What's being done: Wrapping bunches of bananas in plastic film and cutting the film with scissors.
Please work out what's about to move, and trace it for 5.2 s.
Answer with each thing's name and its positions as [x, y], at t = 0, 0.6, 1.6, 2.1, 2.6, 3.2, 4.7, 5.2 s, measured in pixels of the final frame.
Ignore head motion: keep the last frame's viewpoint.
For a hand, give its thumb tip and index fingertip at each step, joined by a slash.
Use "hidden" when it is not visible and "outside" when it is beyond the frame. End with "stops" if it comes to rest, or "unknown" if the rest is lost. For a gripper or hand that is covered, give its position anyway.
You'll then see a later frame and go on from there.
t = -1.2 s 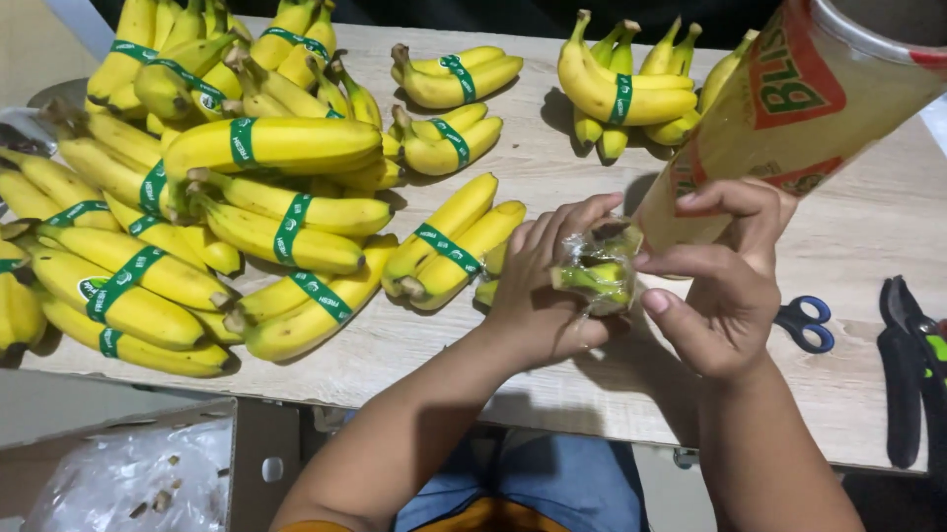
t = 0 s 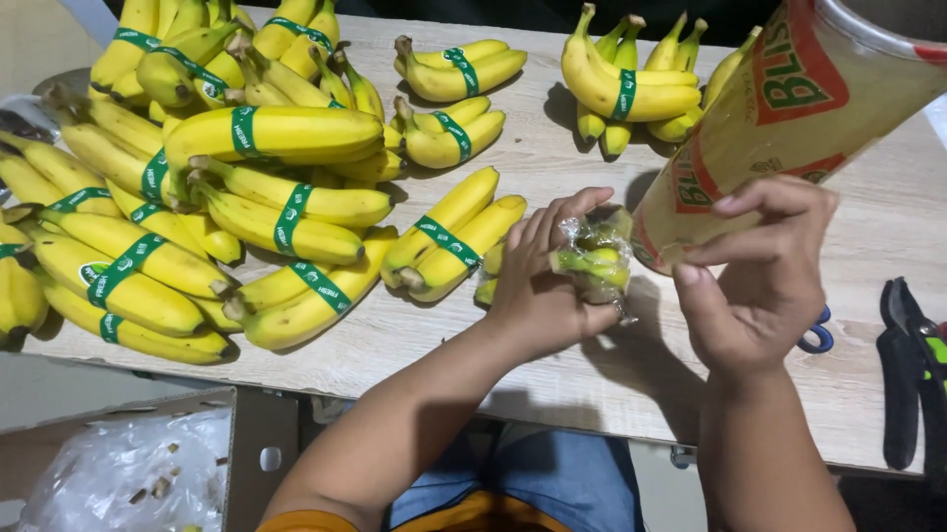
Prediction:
piece of clear plastic film: [596, 266] [611, 268] [620, 272] [618, 265] [608, 262] [604, 255] [609, 254] [631, 265]
left hand: [613, 304]/[608, 199] [610, 308]/[612, 208] [638, 314]/[620, 217] [626, 303]/[616, 209] [605, 300]/[604, 203] [629, 283]/[602, 202] [624, 296]/[607, 204] [614, 304]/[612, 210]
right hand: [685, 256]/[697, 253] [647, 258]/[645, 258] [650, 268]/[648, 252] [648, 252]/[653, 262] [639, 260]/[645, 250] [630, 274]/[627, 254] [618, 260]/[619, 265] [676, 231]/[677, 236]

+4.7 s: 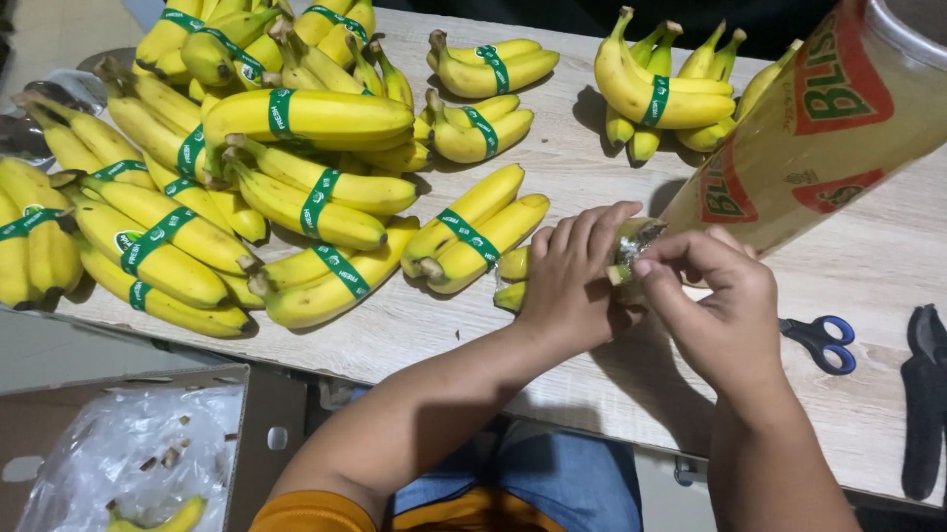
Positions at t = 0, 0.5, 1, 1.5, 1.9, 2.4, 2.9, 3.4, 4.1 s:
small bunch of bananas: [589, 269] [595, 275] [619, 295] [627, 313] [629, 317] [630, 300] [621, 279] [612, 283] [621, 293]
piece of clear plastic film: [633, 257] [656, 269] [684, 298] [669, 297] [670, 300] [651, 270] [633, 240] [648, 244] [671, 283]
left hand: [644, 301]/[634, 207] [634, 309]/[639, 214] [662, 358]/[673, 247] [629, 378]/[636, 329] [629, 380]/[623, 338] [624, 362]/[609, 333] [639, 342]/[638, 311] [677, 331]/[668, 238] [675, 352]/[676, 260]
right hand: [643, 263]/[644, 269] [706, 237]/[705, 243] [737, 227]/[740, 238] [675, 221]/[664, 230] [650, 257]/[658, 234] [694, 252]/[636, 227] [634, 295]/[635, 244] [639, 282]/[640, 274] [667, 256]/[711, 190]

